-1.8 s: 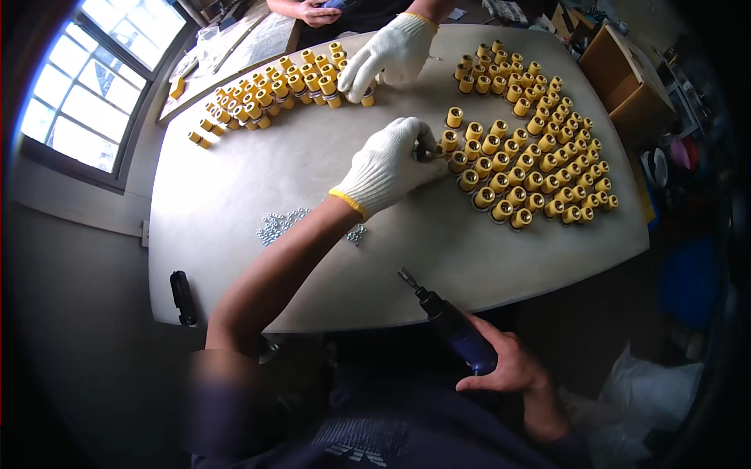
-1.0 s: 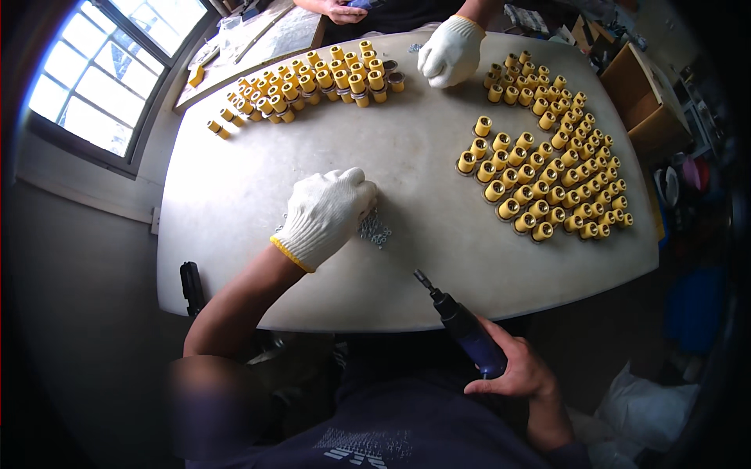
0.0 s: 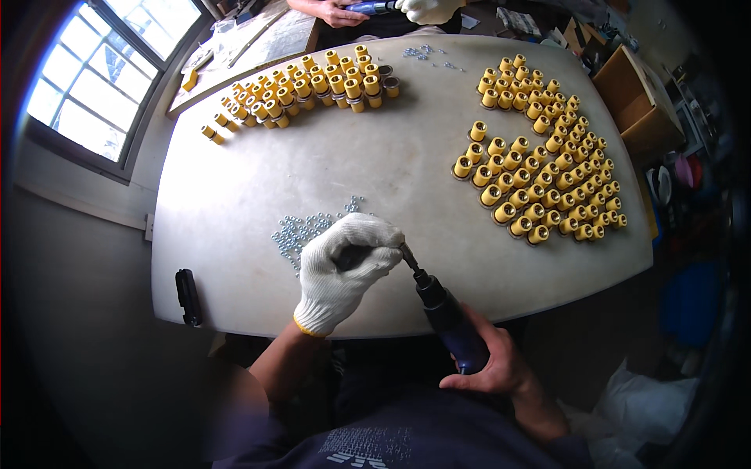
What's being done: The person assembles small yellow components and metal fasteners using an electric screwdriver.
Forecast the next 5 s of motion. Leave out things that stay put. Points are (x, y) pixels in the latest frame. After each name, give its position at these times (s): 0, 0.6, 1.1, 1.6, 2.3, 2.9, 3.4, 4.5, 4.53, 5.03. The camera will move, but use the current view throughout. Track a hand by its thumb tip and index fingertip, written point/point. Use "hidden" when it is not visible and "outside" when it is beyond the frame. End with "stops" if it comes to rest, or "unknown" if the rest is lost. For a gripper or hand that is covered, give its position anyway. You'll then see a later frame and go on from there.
blue electric screwdriver: (449, 322) (456, 320) (449, 320) (448, 321) (439, 324) (437, 327) (442, 352) (467, 342) stops
yellow cylindrical component: hidden hidden (266, 105) (300, 171) (350, 208) (376, 260) (382, 289) (423, 205) (424, 205) (417, 205)
small silver nut: (400, 245) (413, 249) (403, 254) (400, 252) (379, 256) hidden hidden hidden hidden hidden
left hand: (395, 254)/(391, 240) (351, 186)/(345, 171) (280, 106)/(264, 105) (290, 162)/(313, 147) (341, 183)/(354, 193) (382, 227)/(379, 244) (384, 259)/(384, 271) (415, 206)/(417, 191) (415, 207)/(417, 189) (421, 212)/(408, 197)
right hand: (440, 388)/(454, 303) (443, 386)/(458, 303) (440, 384)/(456, 303) (440, 385)/(454, 303) (433, 383)/(449, 301) (435, 379)/(448, 302) (444, 402)/(442, 325) (465, 401)/(472, 320) (465, 401)/(472, 320) unknown

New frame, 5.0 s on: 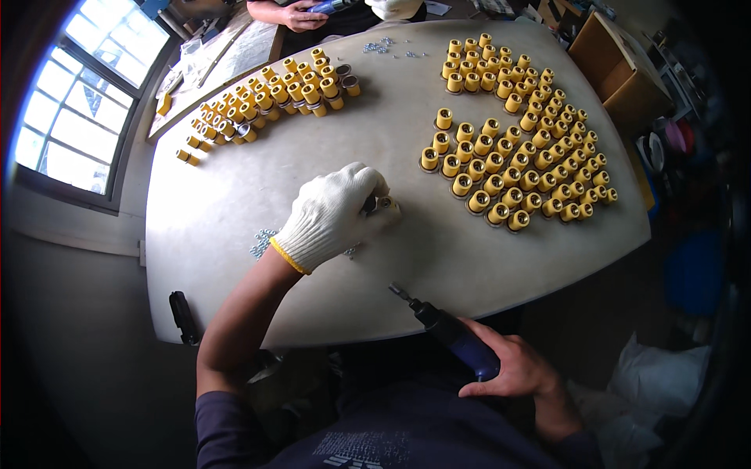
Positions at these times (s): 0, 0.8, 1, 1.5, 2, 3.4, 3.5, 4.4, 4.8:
blue electric screwdriver: (454, 341) (454, 343) (455, 346) (454, 342) (460, 325) (439, 324) stops
yellow cylindrical component: (385, 205) (408, 187) (404, 184) (433, 183) stops
small silver nut: hidden hidden hidden hidden hidden (379, 250) (378, 250) (392, 261) (391, 260)
left hand: (392, 211)/(377, 197) (403, 185)/(403, 174) (408, 188)/(392, 177) (422, 176)/(392, 161) (329, 206)/(326, 200) (377, 261)/(368, 245) (377, 263)/(369, 244) (311, 126)/(291, 105) (314, 98)/(303, 88)

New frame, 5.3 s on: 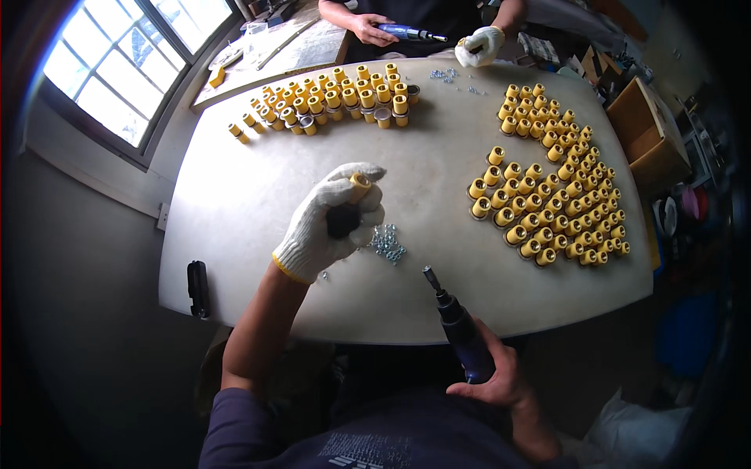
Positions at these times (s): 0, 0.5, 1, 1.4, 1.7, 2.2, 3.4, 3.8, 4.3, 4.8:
blue electric screwdriver: (462, 335) (444, 342) (443, 346) (443, 364) (443, 373) (468, 358) (487, 348) (481, 346) (468, 348) (466, 346)
yellow cylindrical component: (359, 185) (374, 262) (388, 287) (392, 302) (395, 289) (402, 263) (495, 229) stops
small silver nut: (427, 270) (386, 274) hidden hidden hidden hidden hidden hidden hidden hidden
left hand: (350, 178)/(372, 172) (378, 218)/(380, 252) (401, 255)/(393, 269) (401, 269)/(391, 282) (404, 281)/(392, 287) (405, 284)/(410, 270) (399, 248)/(398, 238) (397, 265)/(394, 260) (416, 256)/(417, 273) (422, 273)/(412, 288)
right hand: (445, 396)/(472, 316) (434, 393)/(457, 317) (437, 394)/(455, 321) (436, 410)/(448, 336) (475, 415)/(425, 370) (462, 415)/(472, 334) (480, 412)/(485, 335) (473, 407)/(480, 330) (453, 398)/(475, 324) (453, 394)/(473, 324)

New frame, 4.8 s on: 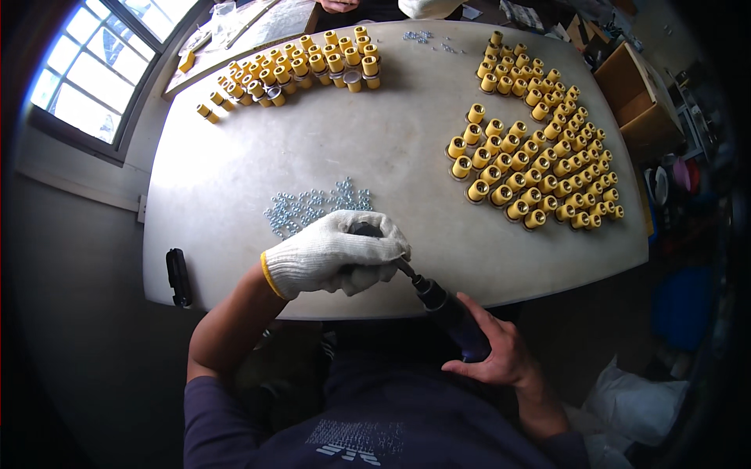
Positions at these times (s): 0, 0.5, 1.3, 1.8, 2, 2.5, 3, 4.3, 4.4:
blue electric screwdriver: (455, 319) (451, 316) (450, 317) (446, 316) (445, 318) (446, 345) (449, 345) (473, 332) (474, 332)
yellow cylindrical component: hidden (354, 76) (347, 126) (378, 236) (383, 251) hidden hidden (460, 191) (460, 191)
small silver nut: (400, 260) (400, 254) (401, 253) (385, 244) hidden hidden hidden hidden hidden
left hand: (401, 242)/(392, 259) (376, 82)/(354, 70) (345, 122)/(353, 126) (384, 200)/(386, 231) (392, 219)/(387, 241) (400, 256)/(391, 262) (402, 274)/(397, 270) (396, 162)/(386, 148) (373, 153)/(366, 145)
right hand: (444, 371)/(461, 296) (439, 374)/(458, 293) (440, 375)/(459, 295) (436, 367)/(458, 290) (438, 369)/(456, 294) (447, 397)/(443, 321) (477, 402)/(436, 344) (466, 392)/(478, 314) (467, 392)/(478, 313)

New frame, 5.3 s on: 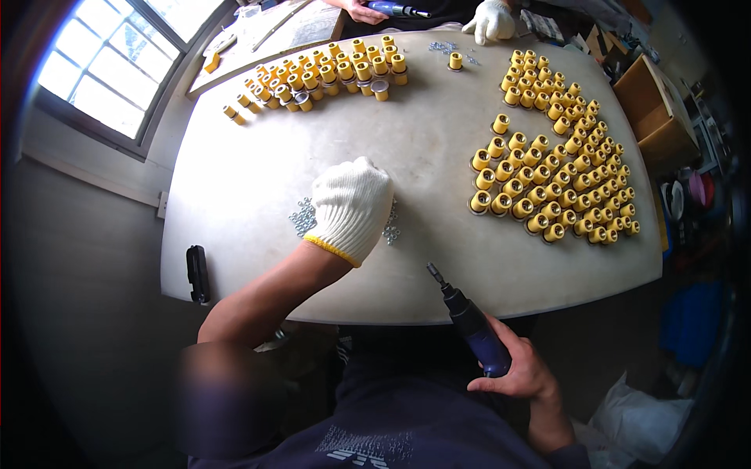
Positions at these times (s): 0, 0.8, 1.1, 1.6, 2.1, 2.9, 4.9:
blue electric screwdriver: (476, 332) (463, 322) (465, 322) (469, 319) (465, 320) (463, 327) (470, 343)
yellow cylindrical component: hidden (388, 88) (388, 88) (388, 88) (382, 88) (397, 221) (453, 172)
small silver nut: hidden (424, 238) (425, 238) (428, 245) (418, 247) (405, 246) hidden
left hand: (371, 192)/(365, 190) (417, 248)/(413, 235) (414, 246)/(414, 231) (386, 153)/(397, 124) (370, 97)/(371, 93) (395, 173)/(394, 213) (460, 190)/(447, 164)
right hand: (467, 391)/(481, 313) (448, 382)/(470, 297) (447, 381)/(470, 297) (451, 378)/(477, 297) (448, 379)/(474, 295) (451, 377)/(477, 298) (461, 395)/(478, 319)

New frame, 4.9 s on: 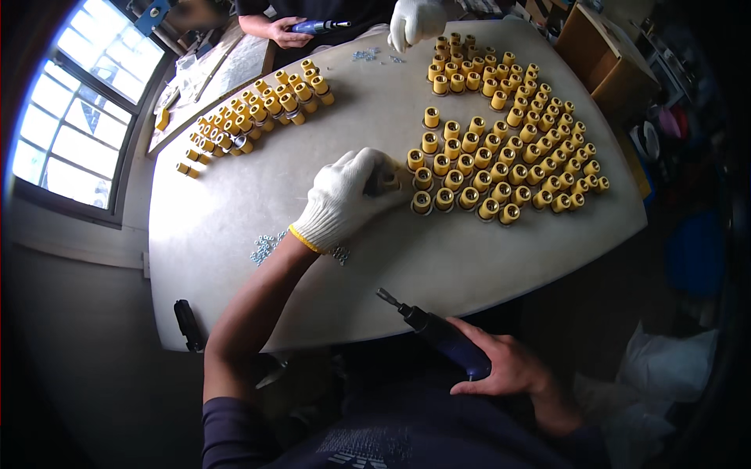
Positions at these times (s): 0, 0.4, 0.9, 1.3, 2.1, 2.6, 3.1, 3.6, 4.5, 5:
blue electric screwdriver: (448, 341) (451, 337) (456, 327) (454, 324) (456, 324) (454, 323) (433, 326) (438, 325) (440, 312) (430, 325)
yellow cylindrical component: (390, 179) (403, 171) stops
yellow cylindrical component: hidden hidden hidden hidden hidden hidden hidden hidden (264, 116) (313, 217)
small silver nut: hidden hidden hidden hidden hidden hidden (356, 276) (363, 274) (380, 252) (364, 268)
left hand: (402, 194)/(384, 173) (394, 191)/(387, 177) (334, 218)/(331, 213) (340, 219)/(333, 217) (319, 219)/(316, 215) (327, 221)/(319, 222) (345, 252)/(350, 266) (357, 256)/(358, 267) (282, 110)/(272, 105) (304, 209)/(317, 205)
right hand: (452, 394)/(451, 316) (454, 392)/(454, 314) (456, 389)/(459, 309) (454, 386)/(458, 307) (455, 386)/(457, 305) (453, 384)/(456, 304) (434, 378)/(434, 301) (437, 375)/(439, 299) (437, 373)/(443, 287) (431, 379)/(435, 296)

